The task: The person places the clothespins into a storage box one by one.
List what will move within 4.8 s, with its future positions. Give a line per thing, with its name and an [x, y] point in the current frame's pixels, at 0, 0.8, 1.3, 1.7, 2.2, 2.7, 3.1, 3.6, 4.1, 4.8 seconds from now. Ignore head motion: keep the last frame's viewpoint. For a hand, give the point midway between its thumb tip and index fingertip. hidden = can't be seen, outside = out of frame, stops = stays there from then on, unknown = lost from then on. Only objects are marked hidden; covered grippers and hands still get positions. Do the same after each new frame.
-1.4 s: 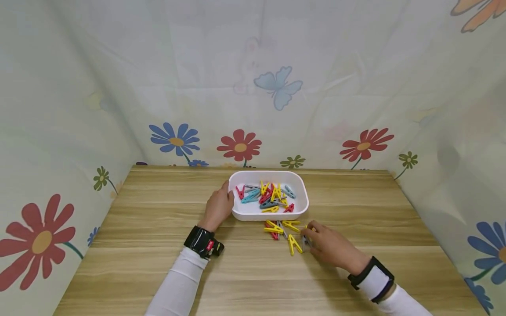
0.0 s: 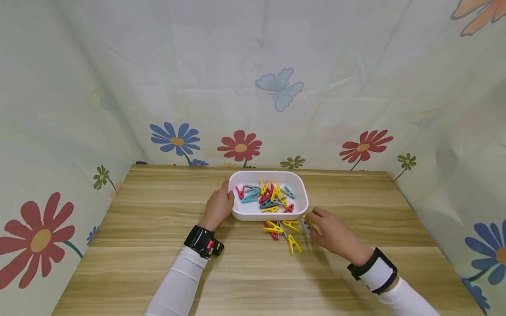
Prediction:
yellow clothespin: [308, 221] [306, 222] [309, 224] [308, 223] [302, 215] [288, 190] [278, 179] [271, 187] stops
gray clothespin: [305, 230] [300, 225] [300, 228] [302, 229] [305, 242] stops
right hand: [309, 225] [303, 221] [301, 224] [301, 223] [299, 216] [286, 192] [277, 179] [270, 187] [269, 186] [282, 201]

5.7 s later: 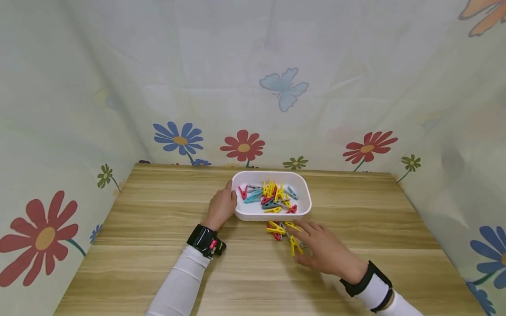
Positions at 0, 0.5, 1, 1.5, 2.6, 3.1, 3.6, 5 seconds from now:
gray clothespin: hidden hidden [305, 261] [303, 257] [298, 192] [286, 185] [278, 185] hidden
right hand: [292, 241] [295, 254] [299, 251] [305, 253] [293, 196] [282, 187] [277, 185] [290, 221]

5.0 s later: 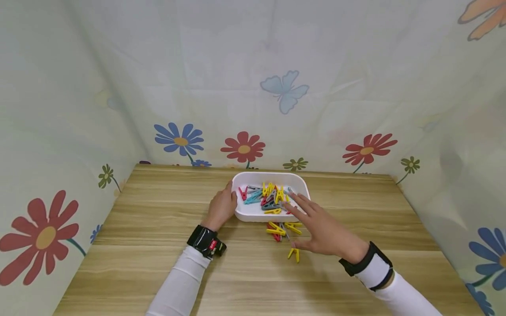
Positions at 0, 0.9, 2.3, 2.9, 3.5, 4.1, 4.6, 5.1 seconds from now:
yellow clothespin: [294, 253] [294, 253] [294, 252] [300, 223] [291, 190] [277, 180] [271, 187] [266, 193]
right hand: [290, 222] [292, 249] [295, 252] [299, 224] [291, 193] [277, 183] [274, 188] [270, 183]

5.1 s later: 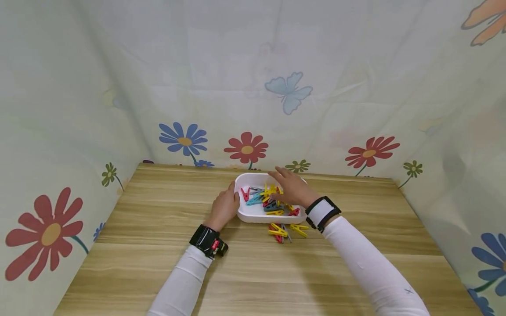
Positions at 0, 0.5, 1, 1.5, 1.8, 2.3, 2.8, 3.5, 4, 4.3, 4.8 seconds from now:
yellow clothespin: [300, 230] [300, 230] [300, 230] [300, 230] [300, 230] [300, 230] [297, 234] [305, 250] [307, 241] [309, 223] [293, 199]
right hand: [273, 184] [283, 187] [293, 209] [293, 239] [294, 246] [296, 247] [298, 247] [307, 249] [309, 241] [306, 222] [290, 202]

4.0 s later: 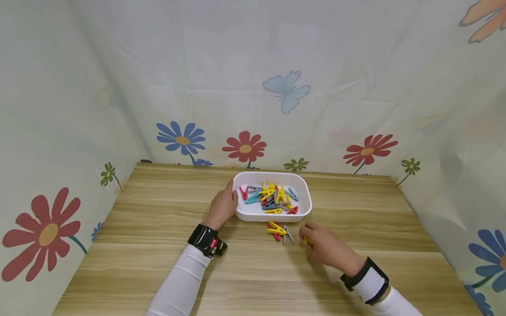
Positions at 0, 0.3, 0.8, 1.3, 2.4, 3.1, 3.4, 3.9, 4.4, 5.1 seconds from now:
yellow clothespin: [305, 240] [307, 222] [291, 198] [270, 186] [264, 186] [264, 186] [264, 186] [264, 186] [264, 186] hidden
yellow clothespin: [277, 229] [277, 229] [277, 229] [277, 229] [277, 229] [277, 229] [277, 229] [277, 229] [277, 237] [280, 210]
right hand: [307, 239] [304, 221] [288, 201] [268, 188] [268, 179] [282, 216] [280, 234] [281, 238] [285, 242] [291, 221]

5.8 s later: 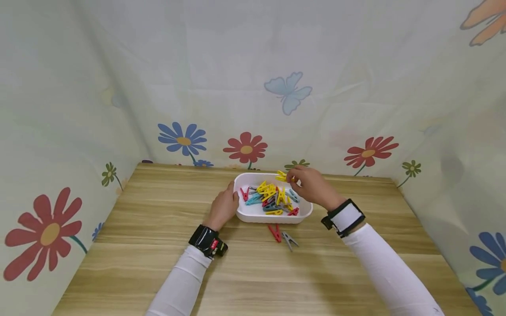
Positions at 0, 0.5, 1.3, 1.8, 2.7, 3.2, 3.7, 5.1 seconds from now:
yellow clothespin: [282, 176] [277, 182] [280, 187] [280, 187] [280, 187] [280, 187] [280, 187] hidden
gray clothespin: [289, 241] [289, 241] [289, 241] [289, 241] hidden hidden hidden [278, 189]
right hand: [291, 183] [288, 186] [284, 182] [283, 213] [279, 243] [283, 245] [285, 245] [275, 189]

